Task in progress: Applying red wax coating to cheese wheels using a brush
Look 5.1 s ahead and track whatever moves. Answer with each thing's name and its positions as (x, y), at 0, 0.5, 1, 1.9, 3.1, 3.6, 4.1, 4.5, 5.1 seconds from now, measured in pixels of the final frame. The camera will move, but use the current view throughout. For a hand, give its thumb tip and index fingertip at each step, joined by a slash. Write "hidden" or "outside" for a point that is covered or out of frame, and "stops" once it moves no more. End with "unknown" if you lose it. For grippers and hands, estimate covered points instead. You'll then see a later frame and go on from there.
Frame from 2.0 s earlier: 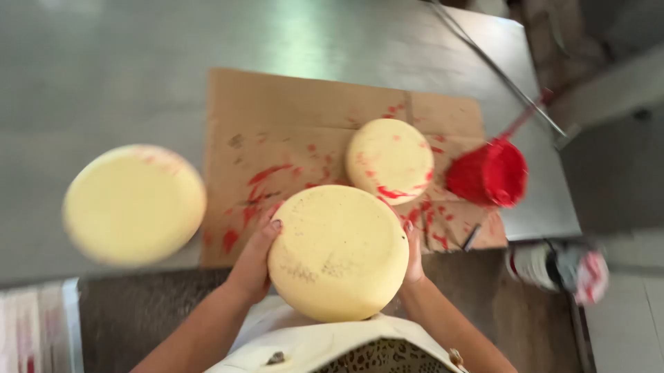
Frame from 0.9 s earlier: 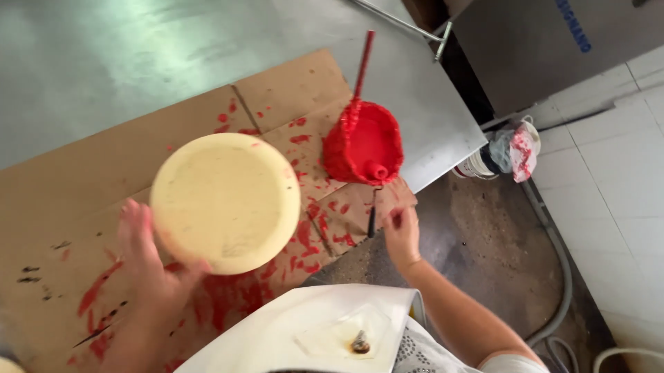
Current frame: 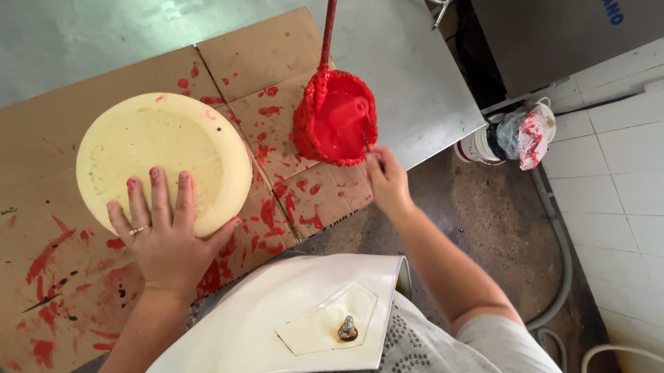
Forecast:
small red paint roller: (354, 120) (347, 114) (342, 109) (371, 115) (340, 126) (217, 143) (220, 169) (276, 152) (289, 156)
left hand: (238, 219)/(183, 174) (237, 220)/(182, 179) (237, 220)/(182, 180) (239, 220)/(183, 180) (239, 226)/(171, 181) (175, 282)/(89, 254) (81, 274)/(58, 245) (128, 139)/(202, 129) outside
right hand: (368, 159)/(364, 156) (364, 144)/(360, 149) (357, 139)/(353, 145) (390, 145)/(378, 150) (367, 161)/(354, 163) (273, 186)/(266, 171) (280, 207)/(272, 198) (319, 205)/(311, 200) (333, 207)/(328, 203)

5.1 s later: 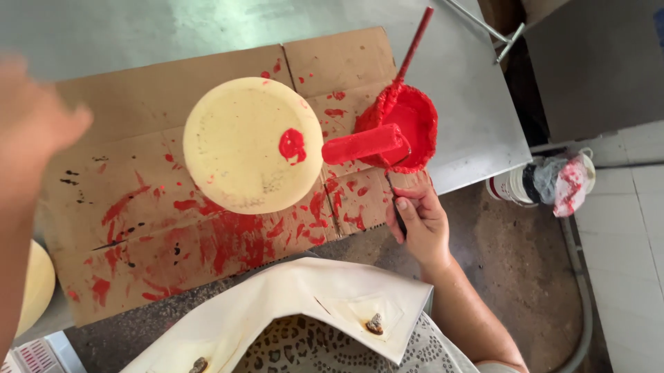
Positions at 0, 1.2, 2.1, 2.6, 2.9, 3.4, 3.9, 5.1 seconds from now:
large yellow cheese wheel: (253, 145) (253, 145) (267, 142) (258, 146) (257, 147) (259, 147) (264, 136) (260, 135)
small red paint roller: (369, 149) (357, 129) (325, 173) (330, 125) (331, 154) (332, 153) (335, 152) (325, 165)
left hand: (91, 104)/(41, 87) outside/(153, 367) (271, 220)/(243, 138) (264, 221)/(236, 147) (264, 218)/(234, 147) (268, 218)/(238, 146) (291, 201)/(244, 139) (296, 196)/(240, 145)
right hand: (402, 201)/(398, 197) (376, 173)/(366, 169) (352, 208)/(341, 204) (354, 158)/(345, 171) (354, 183)/(356, 206) (363, 184)/(353, 185) (370, 182)/(363, 184) (353, 198)/(350, 204)

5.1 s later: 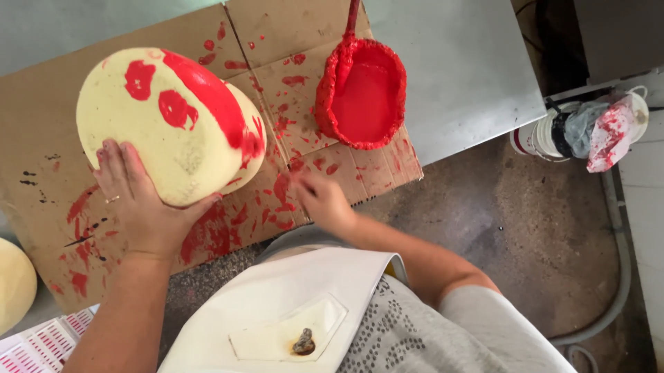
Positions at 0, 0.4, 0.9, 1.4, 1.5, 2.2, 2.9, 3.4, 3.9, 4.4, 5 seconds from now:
small red paint roller: (257, 150) (256, 152) (245, 136) (244, 105) (256, 139) (238, 100) (224, 88) (214, 85) (241, 97) (247, 96) (258, 115)
left hand: (217, 192)/(126, 145) (228, 174)/(128, 135) (156, 184)/(82, 141) (101, 128)/(70, 105) (100, 131)/(71, 109) (92, 135)/(75, 117) (145, 151)/(99, 164) (133, 163)/(105, 173) (128, 175)/(107, 171) (129, 181)/(116, 173) (130, 172)/(111, 169)
right hand: (295, 185)/(293, 192) (295, 189)/(288, 178) (293, 172)/(291, 155) (290, 155)/(279, 148) (290, 176)/(282, 168) (276, 147)/(271, 132) (276, 130)/(272, 114) (264, 128)/(259, 112) (281, 149)/(278, 131) (279, 149)/(273, 137) (294, 164)/(287, 139)

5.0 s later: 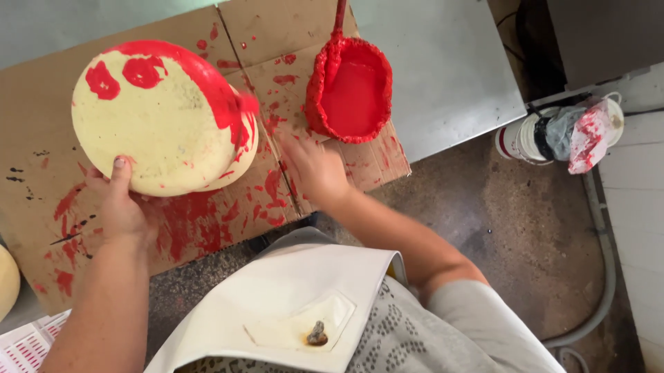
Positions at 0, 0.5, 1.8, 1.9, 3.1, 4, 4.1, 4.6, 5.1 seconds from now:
small red paint roller: (251, 109) (269, 134) (241, 104) (228, 76) (256, 119) (235, 82) (251, 107) (256, 123) (246, 145)
left hand: (124, 161)/(105, 160) (120, 152)/(96, 150) (124, 139)/(119, 142) (126, 144)/(118, 139) (136, 144)/(133, 159) (134, 151)/(129, 166) (128, 157)/(129, 163) (134, 159)/(134, 166) (131, 165)/(141, 158)
right hand: (286, 157)/(279, 132) (303, 167)/(300, 178) (271, 159)/(274, 160) (263, 114)/(265, 140) (283, 152)/(285, 171) (262, 124)/(264, 144) (270, 151)/(271, 167) (270, 168)/(271, 184) (269, 182)/(265, 207)

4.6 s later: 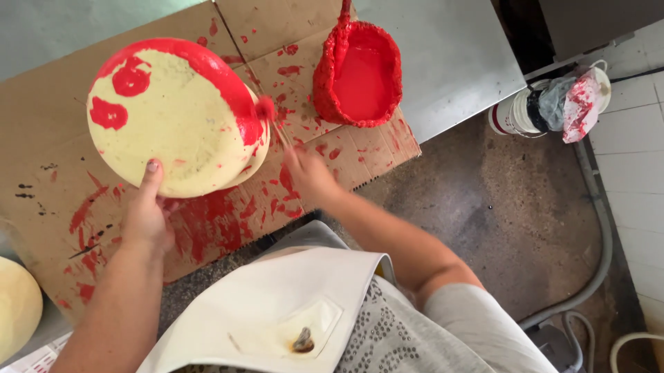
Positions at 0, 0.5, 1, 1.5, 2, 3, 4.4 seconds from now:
small red paint roller: (269, 114) (262, 137) (232, 66) (220, 64) (292, 128) (284, 138) (272, 159)
left hand: (156, 159)/(152, 167) (153, 165)/(159, 159) (187, 154)/(167, 174) (152, 158)/(141, 169) (144, 154)/(146, 164) (172, 161)/(191, 171) (158, 182)/(178, 165)
right hand: (287, 158)/(288, 175) (287, 172)/(286, 197) (271, 100)/(290, 106) (285, 123)/(299, 129) (316, 162)/(316, 181) (310, 169)/(306, 185) (291, 187)/(294, 208)

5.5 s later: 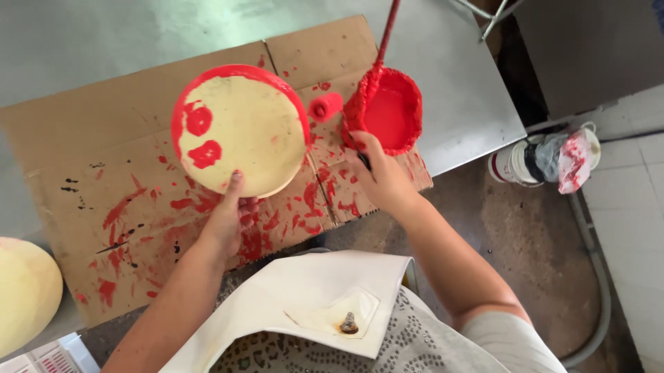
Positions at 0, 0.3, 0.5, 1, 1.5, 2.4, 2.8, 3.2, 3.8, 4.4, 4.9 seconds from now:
small red paint roller: (330, 112) (322, 130) (318, 116) (254, 75) (231, 78) (248, 88) (273, 109) (195, 110) (173, 92) (268, 114) (300, 111)
left hand: (238, 172)/(254, 194) (239, 220)/(245, 223) (214, 247)/(222, 244) (204, 258)/(215, 253) (208, 257)/(220, 253) (211, 254)/(219, 252) (196, 263)/(206, 259) (195, 272)/(205, 267) (189, 276)/(197, 272) (176, 275)/(187, 269) (159, 275)/(171, 272)
right hand: (346, 163)/(350, 135) (364, 167)/(356, 152) (358, 146)/(346, 131) (292, 98)/(295, 90) (309, 101)/(260, 75) (325, 122)/(279, 90) (326, 127)/(315, 112) (252, 122)/(240, 107) (239, 112)/(217, 93) (313, 145)/(308, 119) (321, 159)/(322, 147)

